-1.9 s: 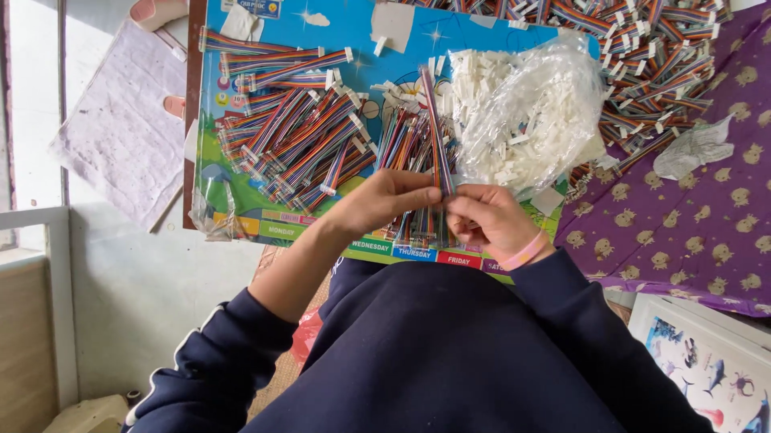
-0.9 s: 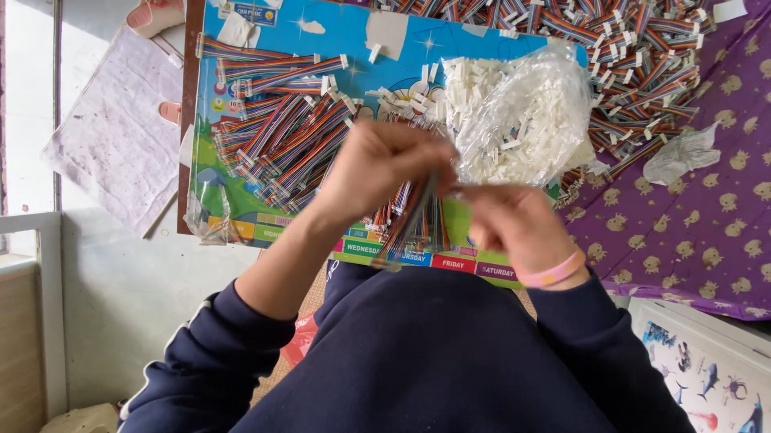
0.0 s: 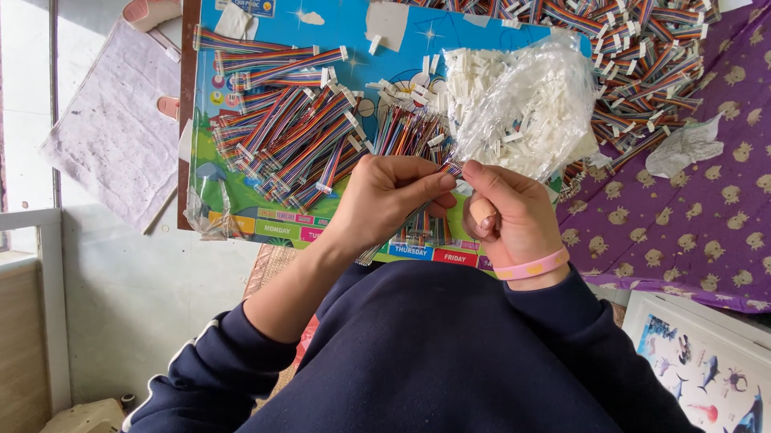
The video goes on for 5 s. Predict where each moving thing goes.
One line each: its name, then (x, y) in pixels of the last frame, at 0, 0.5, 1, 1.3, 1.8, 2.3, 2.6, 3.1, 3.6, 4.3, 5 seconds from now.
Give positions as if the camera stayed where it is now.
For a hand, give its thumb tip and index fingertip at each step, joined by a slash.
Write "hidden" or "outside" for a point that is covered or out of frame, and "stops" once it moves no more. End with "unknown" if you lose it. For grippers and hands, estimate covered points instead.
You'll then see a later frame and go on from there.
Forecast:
rainbow ribbon cable: (407, 213) (399, 212) (388, 231) (399, 246) (392, 241) (384, 241) (385, 239) (383, 239) (389, 240) (395, 239) (393, 233)
small white connector housing: hidden (479, 188) (458, 185) (459, 193) (452, 217) (454, 226) (453, 226) (454, 232) (458, 223) (457, 228) (450, 226)
left hand: (452, 180)/(455, 189) (437, 177)/(443, 190) (438, 218)/(440, 225) (447, 236)/(449, 243) (447, 227)/(447, 236) (436, 243)/(439, 246) (436, 241)/(439, 243) (435, 244)/(438, 248) (445, 236)/(439, 245) (444, 238)/(436, 249) (437, 235)/(429, 253)
right hand: (469, 169)/(461, 185) (483, 187)/(458, 159) (465, 197)/(445, 183) (464, 190)/(453, 178) (453, 223)/(443, 208) (465, 225)/(452, 215) (465, 227)/(452, 216) (463, 238)/(453, 226) (461, 225)/(457, 218) (456, 231)/(454, 225) (445, 236)/(443, 226)

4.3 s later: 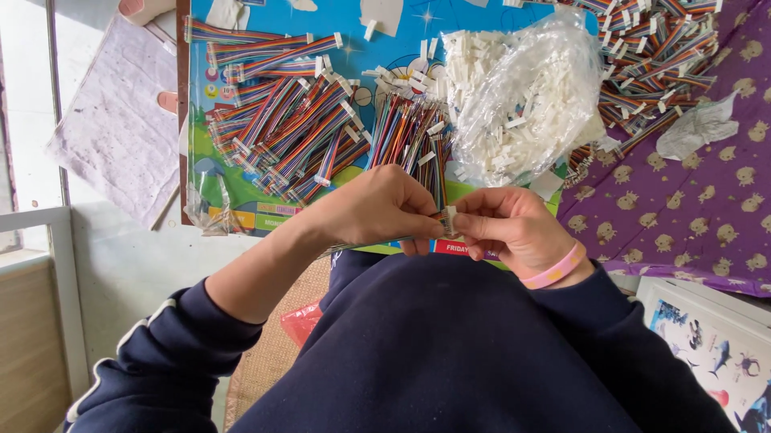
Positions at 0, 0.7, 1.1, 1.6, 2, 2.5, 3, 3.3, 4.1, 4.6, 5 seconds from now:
rainbow ribbon cable: (383, 235) (382, 228) (389, 205) (298, 100) (288, 90) stops
rainbow ribbon cable: hidden hidden hidden hidden hidden (436, 143) (434, 117) (415, 149) (416, 135) (408, 156) (423, 226)
small white connector housing: (451, 220) (442, 218) (449, 192) (342, 67) (338, 75) stops
left hand: (440, 229)/(433, 241) (433, 226)/(426, 245) (432, 197)/(418, 216) (362, 131)/(354, 131) (386, 167)/(360, 179) (426, 168)/(429, 181) (449, 194)/(455, 206) (431, 145)/(443, 154) (436, 130)/(430, 166) (404, 87)/(422, 100) (468, 192)/(469, 209)
right hand: (454, 222)/(452, 215) (442, 226)/(440, 217) (449, 197)/(449, 191) (474, 161)/(466, 156) (428, 191)/(419, 194) (435, 195)/(426, 209) (446, 207)/(445, 219) (432, 225)/(438, 233) (436, 219)/(445, 234) (421, 240)/(419, 245) (471, 159)/(464, 170)

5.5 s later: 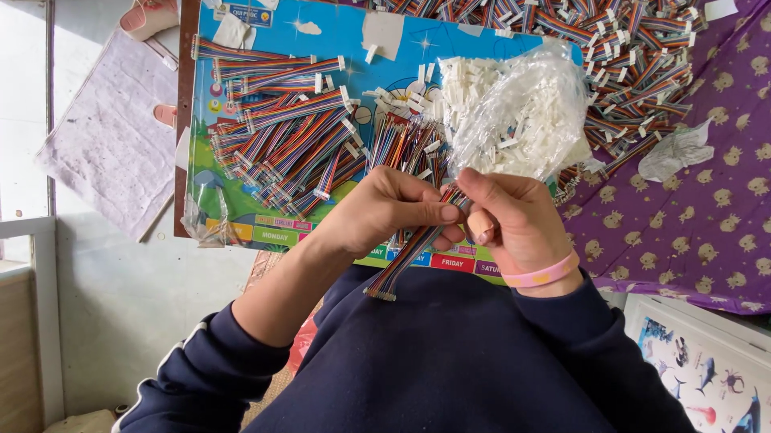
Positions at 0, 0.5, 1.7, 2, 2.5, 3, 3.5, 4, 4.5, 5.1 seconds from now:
rainbow ribbon cable: (417, 243) (410, 246) (404, 247) (405, 249) (407, 248) (402, 240) (384, 247) (391, 249) (384, 245) (375, 246)
small white connector housing: hidden hidden hidden hidden hidden hidden (443, 218) (452, 225) (454, 233) (449, 235)
left hand: (460, 215)/(458, 225) (459, 216)/(454, 229) (452, 215)/(446, 230) (449, 218)/(445, 231) (461, 220)/(456, 236) (455, 209)/(456, 220) (436, 231)/(436, 239) (451, 240)/(450, 247) (452, 254)/(449, 256) (441, 253)/(440, 257)
right hand: (463, 174)/(461, 204) (451, 169)/(456, 219) (455, 180)/(461, 234) (462, 188)/(454, 220) (456, 181)/(466, 233) (476, 173)/(448, 185) (455, 227)/(445, 206) (455, 240)/(446, 227) (473, 239)/(459, 224) (466, 238)/(451, 227)

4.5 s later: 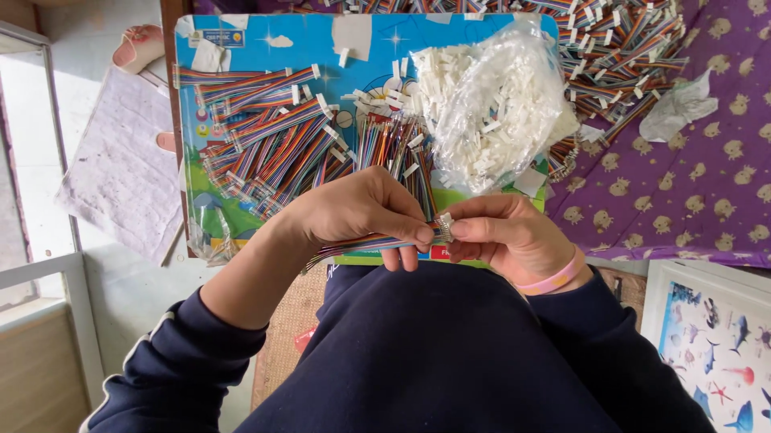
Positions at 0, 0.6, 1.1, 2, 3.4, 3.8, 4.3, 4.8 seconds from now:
rainbow ribbon cable: (376, 243) (364, 249) (361, 253) (354, 254) (269, 148) stops
rainbow ribbon cable: hidden hidden hidden hidden hidden hidden (401, 172) (421, 194)
small white connector housing: (447, 224) (440, 227) (440, 228) (433, 222) (312, 124) stops
left hand: (433, 247)/(432, 249) (422, 247)/(423, 251) (422, 245)/(426, 250) (420, 238)/(423, 250) (360, 196)/(348, 187) (362, 201)/(350, 182) (405, 199)/(404, 192) (413, 172)/(441, 176)
right hand: (458, 229)/(443, 215) (452, 228)/(437, 219) (452, 227)/(439, 220) (435, 227)/(434, 222) (469, 168)/(461, 164) (404, 224)/(399, 224) (427, 206)/(424, 211) (462, 246)/(457, 244)

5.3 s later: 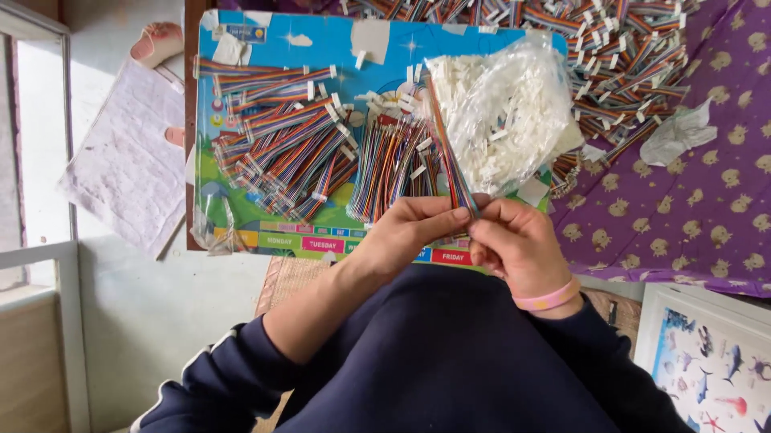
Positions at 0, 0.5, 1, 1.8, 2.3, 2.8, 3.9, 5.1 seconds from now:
rainbow ribbon cable: (449, 156) (425, 179) (438, 171) (427, 174) (420, 239) (415, 243) (412, 230) (397, 238)
left hand: (473, 214)/(478, 229) (412, 118)/(429, 124) (441, 161)/(459, 173) (410, 97)/(431, 102) (464, 204)/(462, 220) (464, 203)/(465, 218) (460, 198)/(461, 208) (446, 212)/(447, 222)
right hand: (468, 224)/(475, 233) (448, 254)/(462, 263) (455, 246)/(469, 256) (449, 254)/(462, 262) (471, 172)/(469, 179) (464, 175)/(453, 182) (468, 171)/(466, 186) (465, 196)/(454, 174)

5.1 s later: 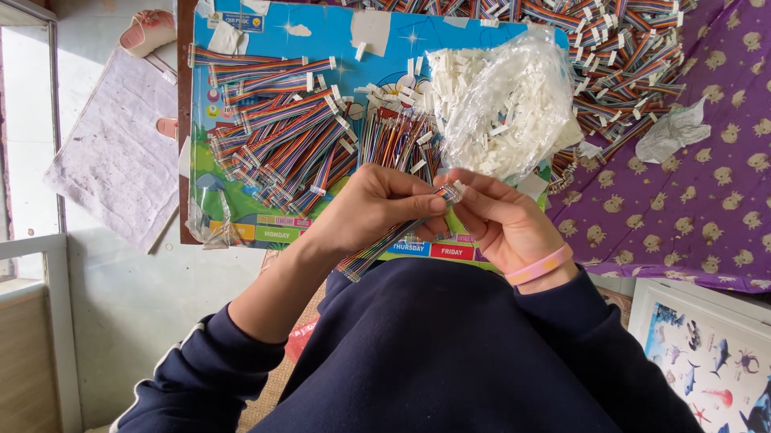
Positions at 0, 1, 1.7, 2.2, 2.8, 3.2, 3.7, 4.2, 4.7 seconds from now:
rainbow ribbon cable: (398, 233) (380, 240) (374, 234) (375, 242) (374, 247) (390, 230) (385, 231) (377, 244) (390, 240)
small white connector housing: (458, 190) (456, 216) (455, 219) (455, 224) (447, 230) (458, 219) stops
left hand: (448, 208)/(449, 217) (438, 238)/(440, 238) (439, 236)/(441, 237) (440, 242)/(440, 244) (439, 239)/(436, 248) (434, 218)/(438, 238) (433, 197)/(443, 200) (429, 215)/(438, 225) (438, 211)/(442, 224)
right hand: (466, 191)/(454, 169) (467, 220)/(455, 207) (466, 222)/(455, 210) (461, 225)/(454, 218) (445, 234)/(446, 230) (457, 217)/(458, 214) stops

